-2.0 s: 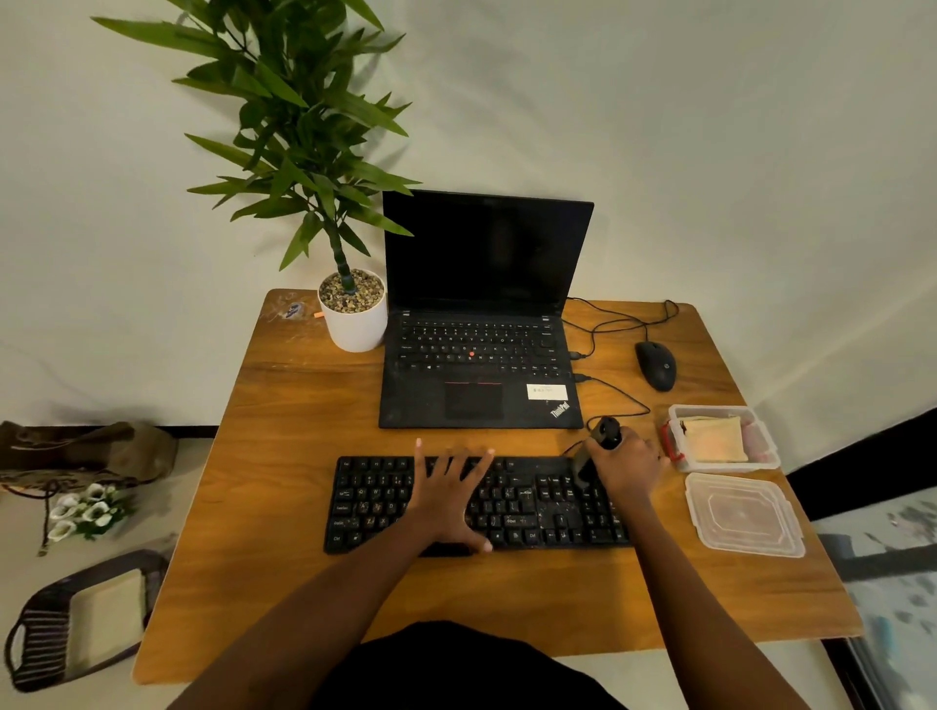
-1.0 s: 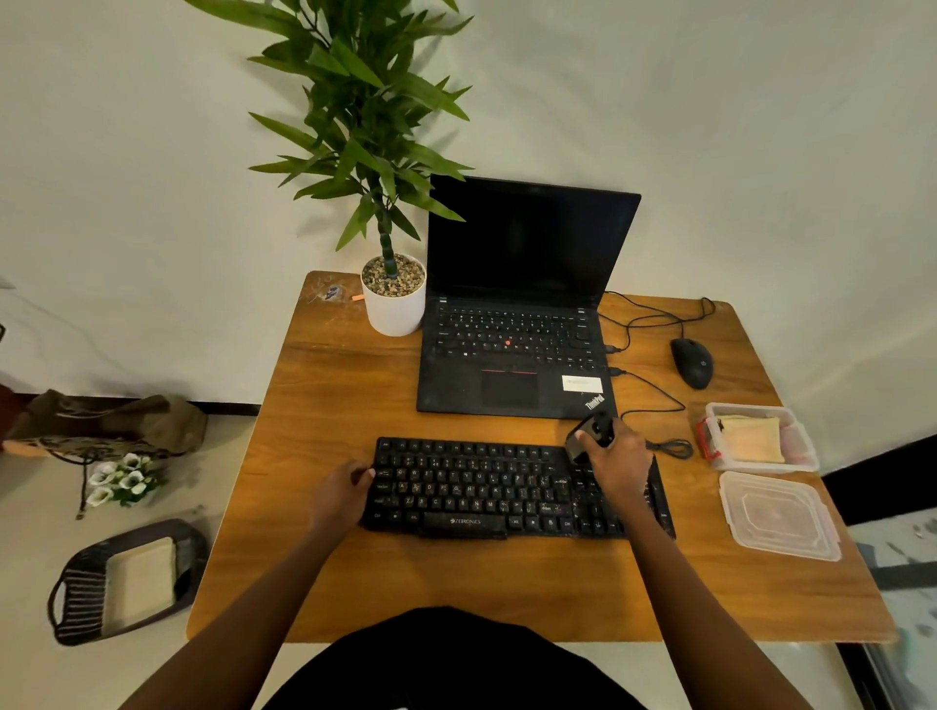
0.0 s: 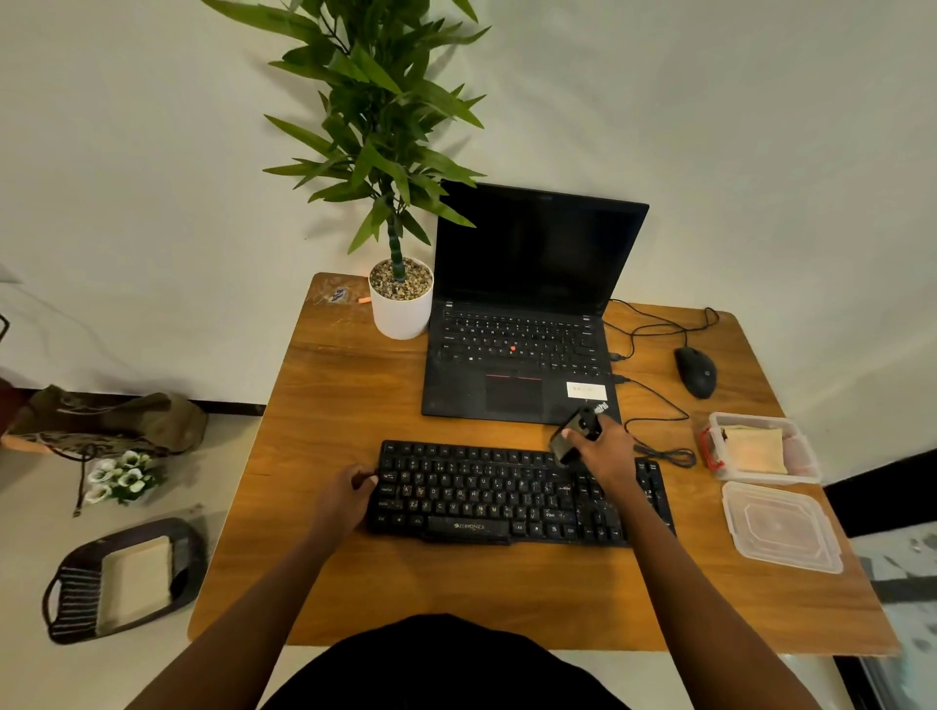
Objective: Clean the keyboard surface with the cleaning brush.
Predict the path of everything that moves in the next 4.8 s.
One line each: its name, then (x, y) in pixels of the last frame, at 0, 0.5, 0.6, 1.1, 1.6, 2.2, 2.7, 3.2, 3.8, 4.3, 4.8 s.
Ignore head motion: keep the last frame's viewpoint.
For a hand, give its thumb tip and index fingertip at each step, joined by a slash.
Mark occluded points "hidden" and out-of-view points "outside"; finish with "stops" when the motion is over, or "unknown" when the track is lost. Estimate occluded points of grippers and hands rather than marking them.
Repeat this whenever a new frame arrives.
small black cleaning brush: (572, 436) (570, 435) (573, 426) (556, 433) (546, 436) (529, 442) (523, 430) (512, 427) (473, 441) (382, 434) (388, 446)
right hand: (565, 431)/(580, 427) (563, 430)/(579, 427) (565, 429)/(582, 426) (551, 432)/(569, 433) (536, 436)/(555, 440) (521, 432)/(533, 440) (514, 424)/(527, 431) (505, 422)/(518, 428) (471, 461)/(468, 438) (377, 446)/(382, 432) (381, 457)/(387, 446)

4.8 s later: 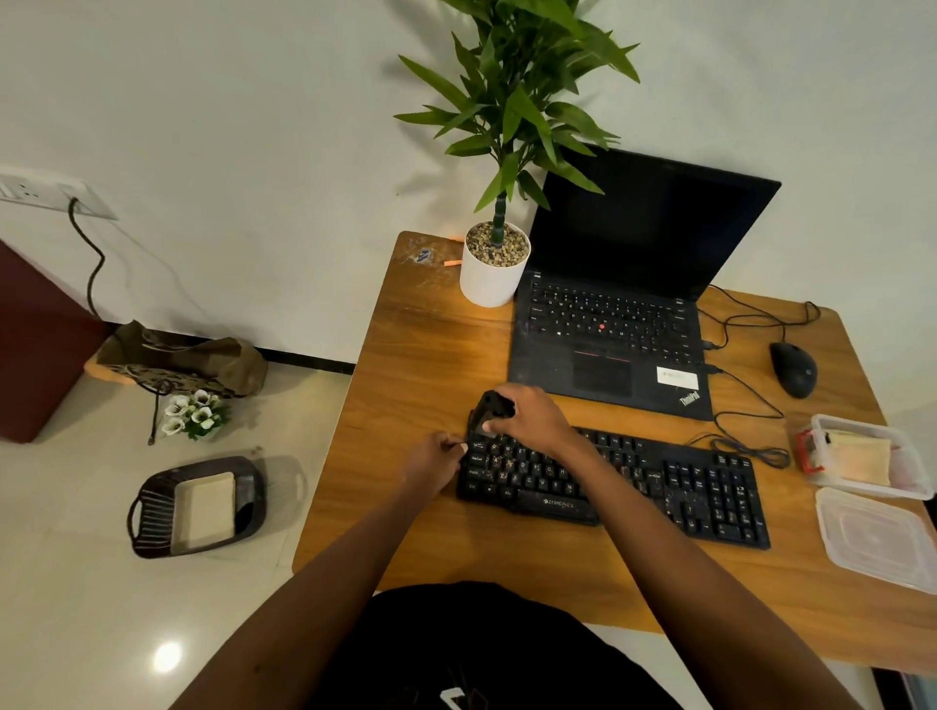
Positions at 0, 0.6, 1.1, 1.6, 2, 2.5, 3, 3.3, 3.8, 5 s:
small black cleaning brush: (489, 414) (506, 417) (516, 420) (535, 419) (546, 412) (559, 411) (575, 414) (583, 419) (591, 427) (592, 418)
right hand: (482, 424)/(488, 413) (501, 431)/(502, 415) (511, 434)/(514, 421) (531, 434)/(533, 419) (543, 430)/(546, 414) (557, 431)/(561, 415) (574, 431)/(576, 415) (580, 435)/(579, 416) (590, 441)/(591, 424) (586, 415)/(602, 417)

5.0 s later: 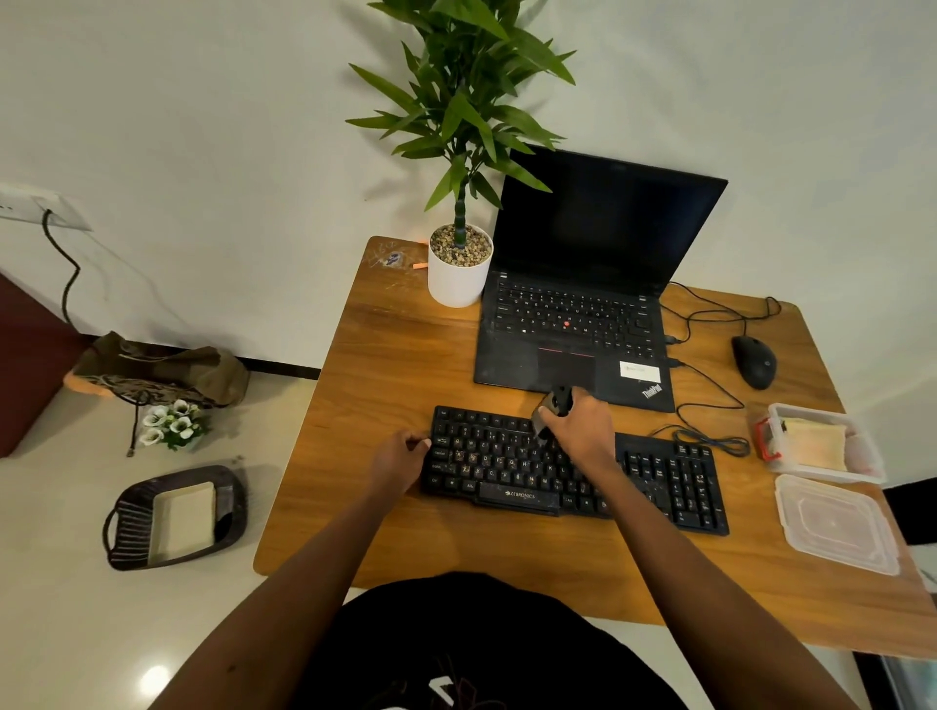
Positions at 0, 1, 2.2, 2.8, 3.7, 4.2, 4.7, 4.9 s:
small black cleaning brush: (550, 410) (554, 419) (550, 412) (541, 416) (527, 407) (518, 414) (515, 412) (538, 392)
right hand: (544, 406)/(560, 409) (547, 411)/(560, 411) (543, 408)/(557, 411) (531, 412)/(542, 416) (518, 408)/(530, 406) (509, 410)/(522, 411) (505, 408)/(517, 406) (531, 388)/(546, 389)

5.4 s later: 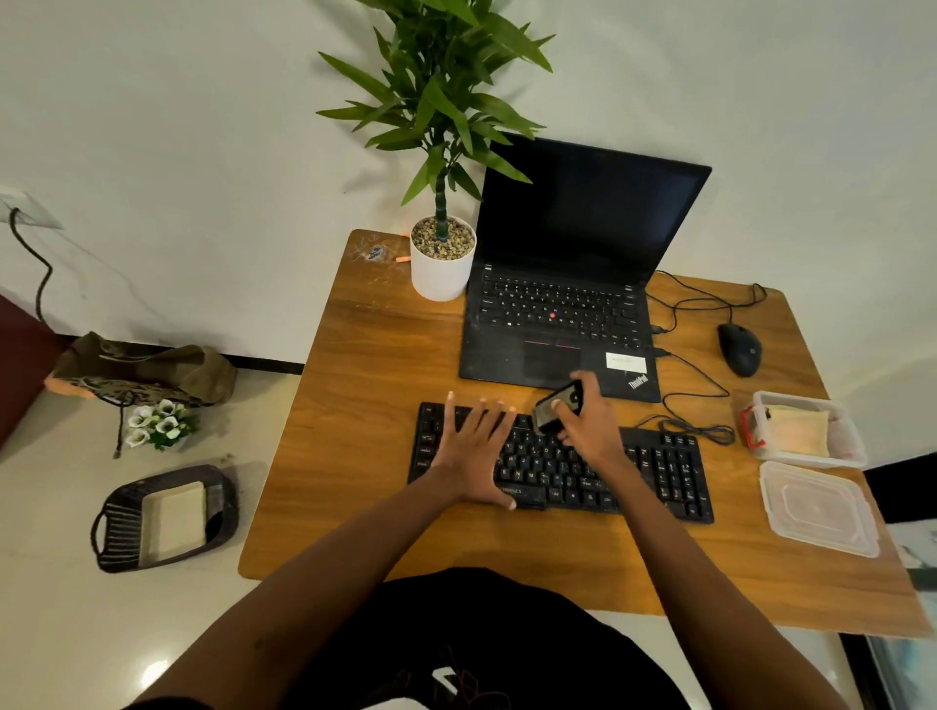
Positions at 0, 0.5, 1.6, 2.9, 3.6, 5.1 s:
small black cleaning brush: (556, 407) (552, 410) (551, 415) (538, 409) (563, 416) (600, 406)
right hand: (558, 402)/(569, 377) (549, 403)/(561, 395) (548, 411)/(558, 405) (527, 406)/(540, 393) (560, 411)/(571, 402) (597, 399)/(609, 389)

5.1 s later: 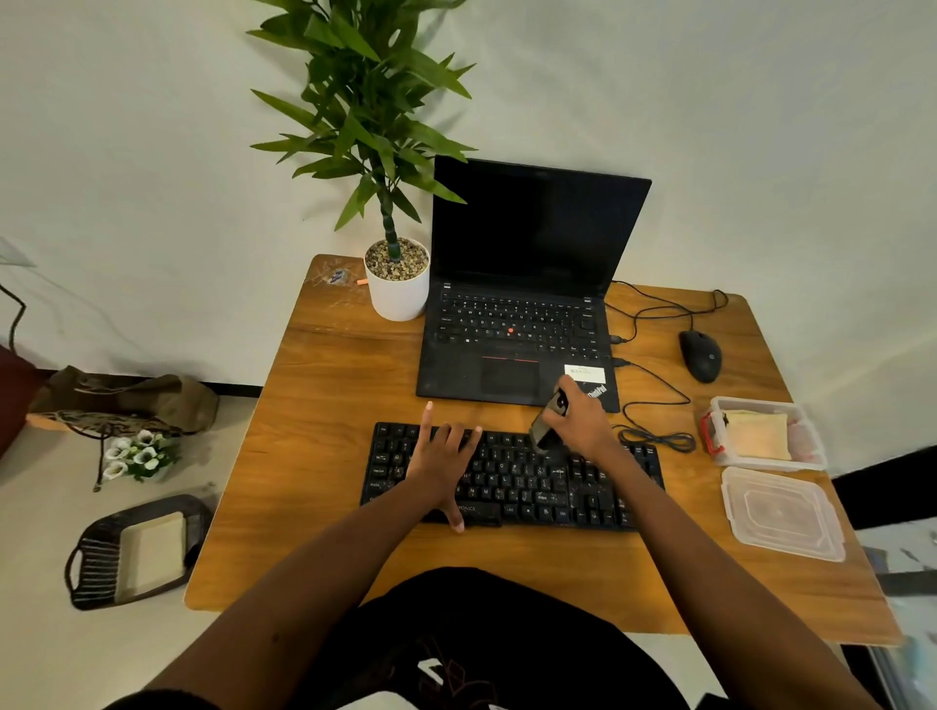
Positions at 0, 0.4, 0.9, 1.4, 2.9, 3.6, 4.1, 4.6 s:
small black cleaning brush: (549, 419) (551, 416) (555, 434) (573, 427) (595, 425) (577, 437) (581, 446) (614, 427)
left hand: (466, 525)/(476, 418) (465, 525)/(476, 419) (466, 524)/(477, 418) (466, 525)/(489, 422) (530, 523)/(559, 426) (529, 522)/(547, 422) stops
right hand: (546, 412)/(558, 401) (549, 409)/(562, 401) (549, 426)/(563, 414) (571, 420)/(581, 409) (594, 422)/(601, 405) (572, 431)/(584, 418) (575, 438)/(583, 419) (612, 422)/(620, 406)

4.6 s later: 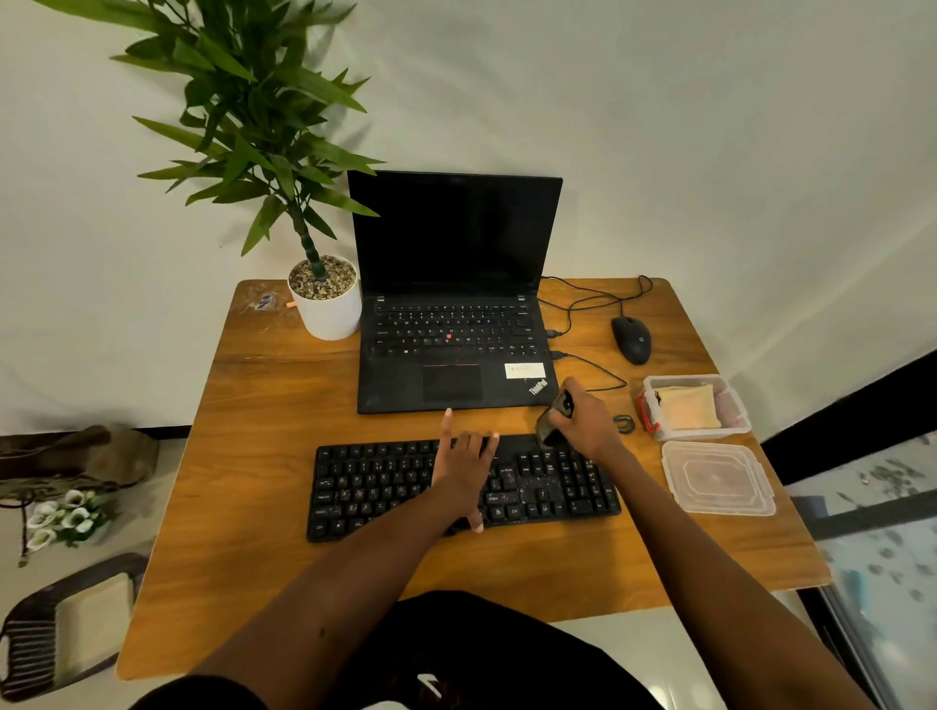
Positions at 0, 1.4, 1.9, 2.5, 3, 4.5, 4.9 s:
small black cleaning brush: (553, 419) (578, 422) (580, 431) (585, 426) (592, 430) (615, 437) (619, 439)
right hand: (550, 414)/(557, 398) (574, 417)/(584, 406) (577, 427)/(585, 414) (584, 420)/(594, 408) (589, 426)/(597, 414) (610, 431)/(619, 419) (611, 433)/(622, 421)

